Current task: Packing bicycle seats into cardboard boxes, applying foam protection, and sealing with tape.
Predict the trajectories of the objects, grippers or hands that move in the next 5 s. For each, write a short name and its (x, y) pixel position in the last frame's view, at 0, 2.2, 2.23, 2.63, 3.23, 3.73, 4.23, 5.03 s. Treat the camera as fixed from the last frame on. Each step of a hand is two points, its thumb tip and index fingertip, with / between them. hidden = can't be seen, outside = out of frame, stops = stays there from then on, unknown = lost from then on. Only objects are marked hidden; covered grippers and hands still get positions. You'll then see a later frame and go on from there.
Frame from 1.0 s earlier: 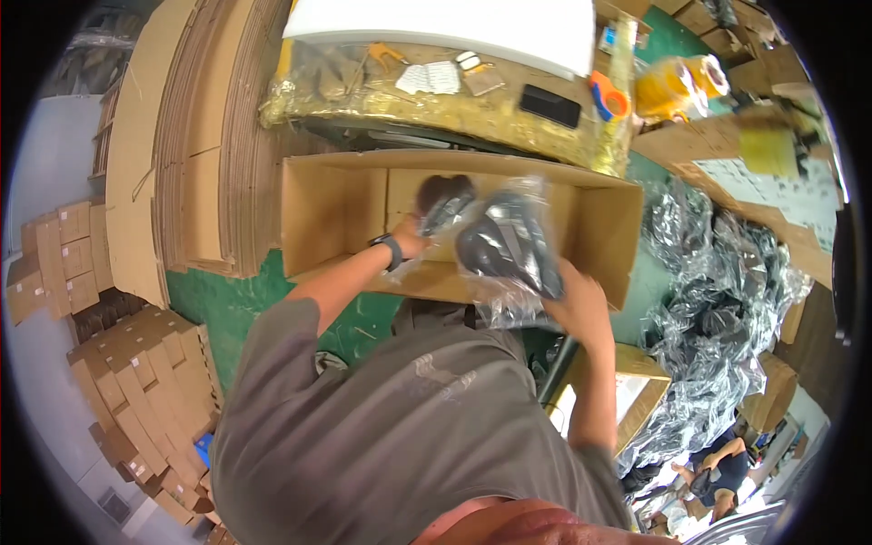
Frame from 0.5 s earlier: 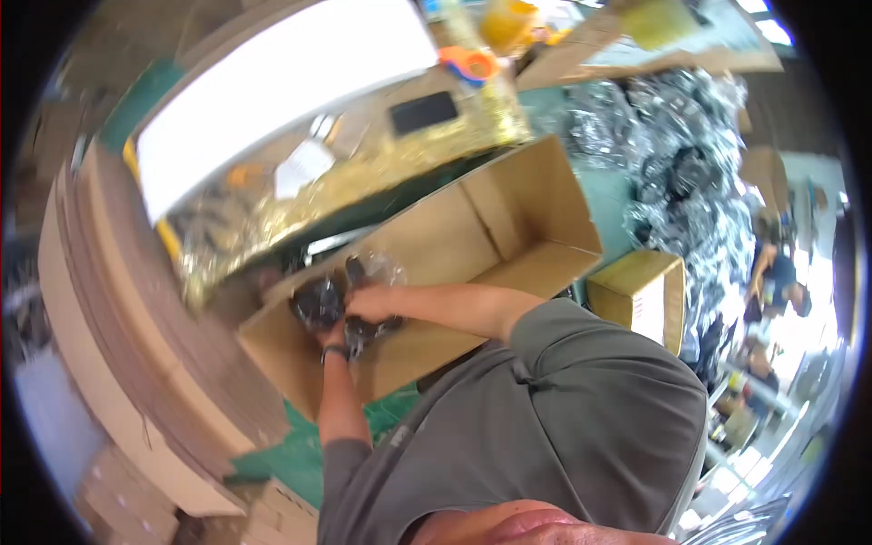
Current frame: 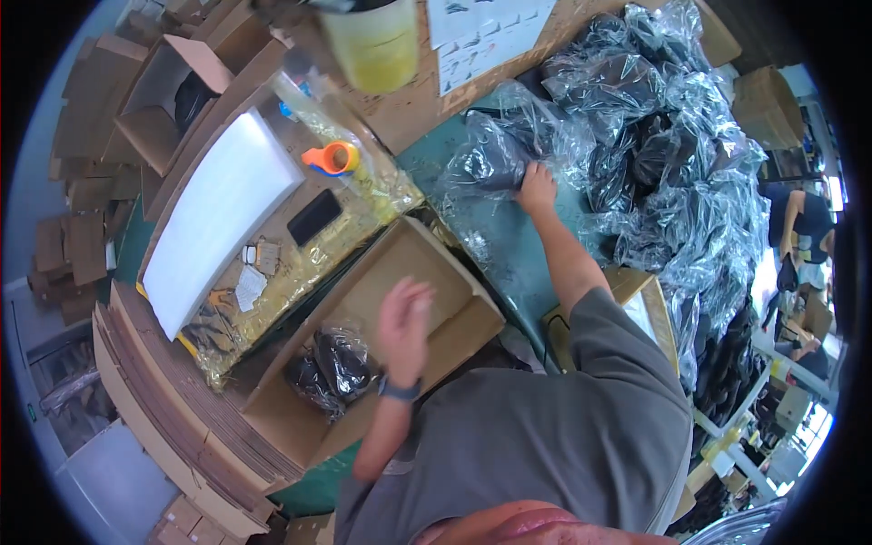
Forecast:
bagged black bicycle seat: (490, 154) (357, 346) stops
bagged black bicycle seat: hidden (529, 107) (528, 118) (508, 226) (550, 238) (392, 306) (383, 308) (385, 325)
bagged black bicycle seat: (599, 82) (599, 82) (599, 82) (587, 87) (590, 154) (400, 325) (391, 289) (405, 303)
left hand: (422, 300)/(404, 276) (456, 275)/(444, 253) (475, 257)/(464, 234) (501, 254)/(496, 198) (526, 316)/(520, 285) (417, 318)/(422, 323) (413, 317)/(411, 322) (390, 355)/(377, 348)
right hand: (520, 191)/(533, 171) (518, 118)/(536, 98) (514, 130)/(528, 110) (561, 128)/(574, 129) (619, 155)/(606, 152) (458, 299)/(431, 290) (415, 318)/(401, 283) (557, 165)/(572, 168)

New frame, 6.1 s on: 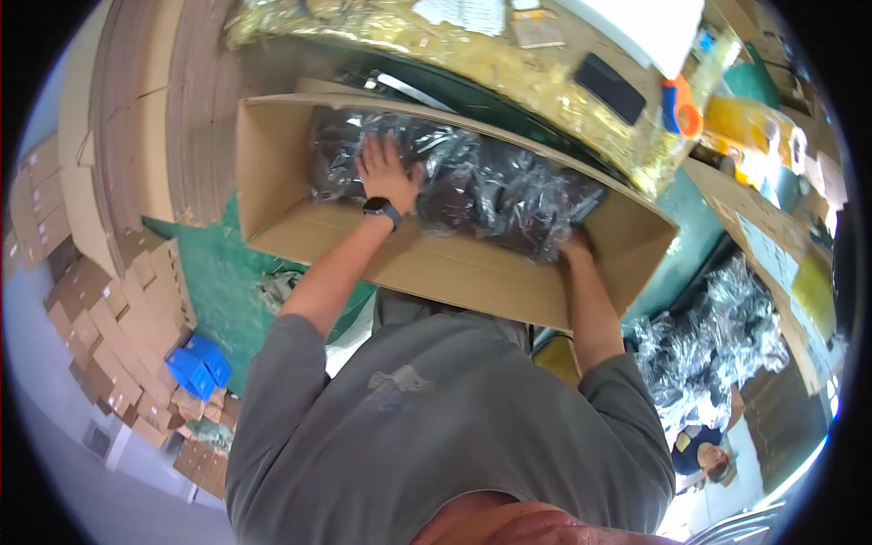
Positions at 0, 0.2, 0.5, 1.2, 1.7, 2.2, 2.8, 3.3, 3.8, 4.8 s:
white foam sheet: (634, 25) (634, 25) (634, 25) outside outside outside (474, 203) stops
bagged black bicycle seat: hidden hidden hidden hidden hidden (670, 318) (667, 353) (642, 322) (592, 263) (333, 157)
bagged black bicycle seat: hidden hidden hidden hidden hidden hidden hidden (670, 420) (655, 407) (383, 153)
left hand: (420, 167)/(391, 138) (383, 154)/(336, 135) (436, 158)/(408, 131) (514, 188)/(505, 150) (613, 63)/(630, 39) (599, 22)/(606, 6) (632, 349)/(641, 319) (607, 338)/(598, 330) (522, 322)/(539, 293) (351, 143)/(357, 134)
right hand: (550, 228)/(561, 228) (556, 226)/(572, 217) (557, 283)/(583, 263) (589, 334)/(606, 312) (635, 356)/(647, 343) (630, 324)/(631, 321) (626, 359)/(633, 338) (676, 392)/(686, 399) (650, 397)/(659, 396) (381, 189)/(422, 166)

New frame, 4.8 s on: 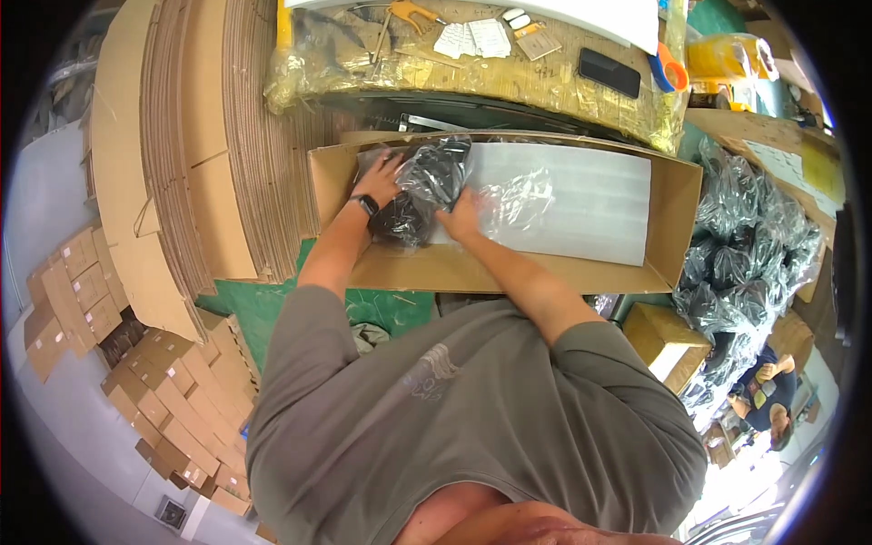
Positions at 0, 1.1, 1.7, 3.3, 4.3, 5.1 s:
bagged black bicycle seat: (433, 180) (395, 176) (422, 177) stops
empty clear plastic bag: (518, 200) (472, 227) (687, 318) hidden hidden hidden
bagged black bicycle seat: hidden hidden (733, 363) (671, 326) (467, 198) (464, 182)
bagged black bicycle seat: hidden hidden hidden (730, 263) (754, 327) (510, 177)
left hand: (399, 181)/(402, 171) (420, 201)/(422, 190) (674, 328)/(686, 321) (628, 355)/(633, 319) (477, 178)/(473, 178) (468, 189)/(478, 168)
right hand: (437, 215)/(467, 186) (512, 250)/(516, 242) (703, 368)/(717, 356) (734, 289)/(745, 315) (783, 378)/(782, 375) (611, 243)/(612, 233)

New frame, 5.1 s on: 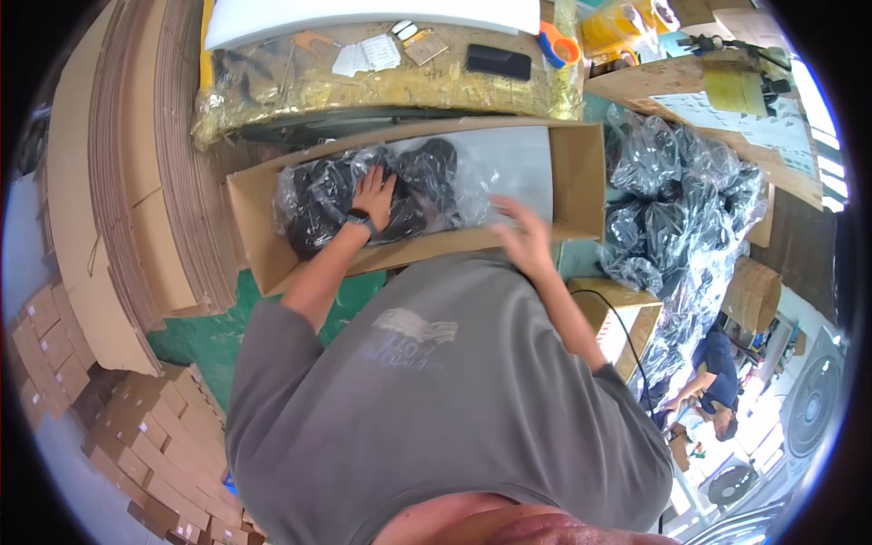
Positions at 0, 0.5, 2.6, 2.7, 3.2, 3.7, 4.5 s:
bagged black bicycle seat: hidden hidden (310, 222) (414, 168) (473, 186) (448, 175) (440, 184)
bagged black bicycle seat: hidden hidden (681, 277) (699, 284) (617, 208) (511, 176) (473, 183)
left hand: (383, 198)/(389, 177) (405, 215)/(405, 181) (417, 255)/(405, 232) (418, 226)/(418, 197) (476, 166)/(478, 151) (432, 184)/(422, 181) (468, 207)/(464, 170)
right hand: (517, 219)/(516, 209) (535, 203)/(520, 196) (689, 273)/(700, 280) (705, 290)/(713, 299) (640, 253)/(659, 234) (514, 205)/(513, 195) (633, 163)/(638, 151)

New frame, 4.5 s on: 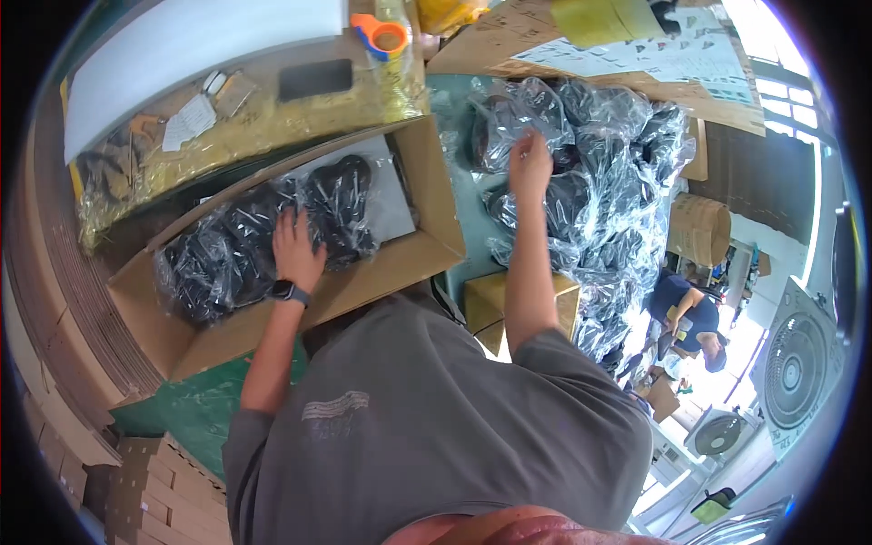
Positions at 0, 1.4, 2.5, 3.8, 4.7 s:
bagged black bicycle seat: (515, 129) (376, 189) (355, 194) hidden hidden
orange and blue tape dispenser: (380, 37) (380, 37) (380, 37) (386, 33) (261, 203)
left hand: (320, 245)/(304, 209) (265, 265)/(243, 241) (207, 274)/(181, 279) (258, 258)/(244, 228) (257, 258)/(231, 200)
right hand: (505, 145)/(510, 128) (364, 195)/(372, 158) (376, 213)/(386, 186) (410, 48)/(418, 35) (260, 199)/(279, 185)

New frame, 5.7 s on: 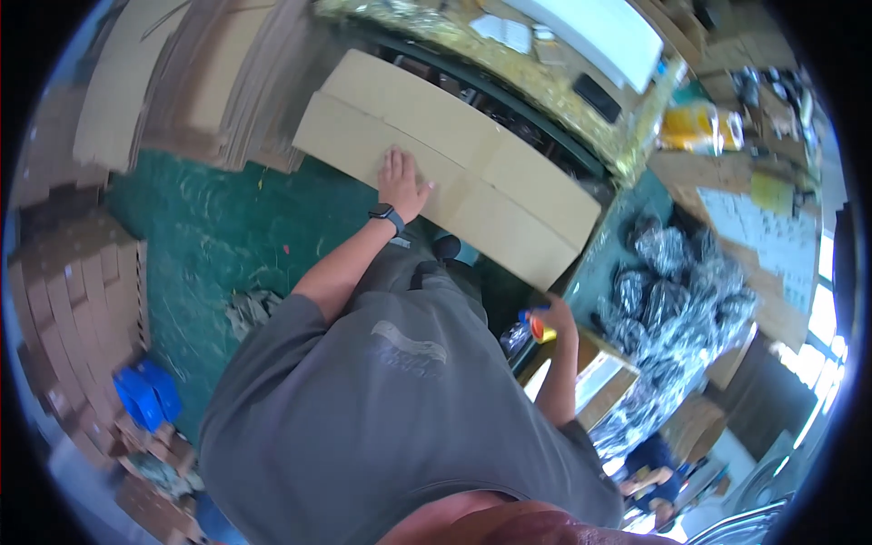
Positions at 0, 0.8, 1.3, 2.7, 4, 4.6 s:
orange and blue tape dispenser: (537, 324) (348, 113) (525, 218) (643, 128) stops
small white sticker label: hidden hidden hidden (489, 34) (586, 295) (593, 270)
left hand: (432, 182)/(412, 150) (318, 100)/(324, 98) (385, 111)/(353, 97) (517, 40)/(501, 42) (585, 288)/(582, 286) (583, 277)/(579, 274)
right hand: (536, 309)/(549, 292) (359, 128)/(357, 110) (525, 241)/(522, 217) (592, 197)/(604, 178) (598, 304)/(594, 305) (589, 290)/(592, 294)

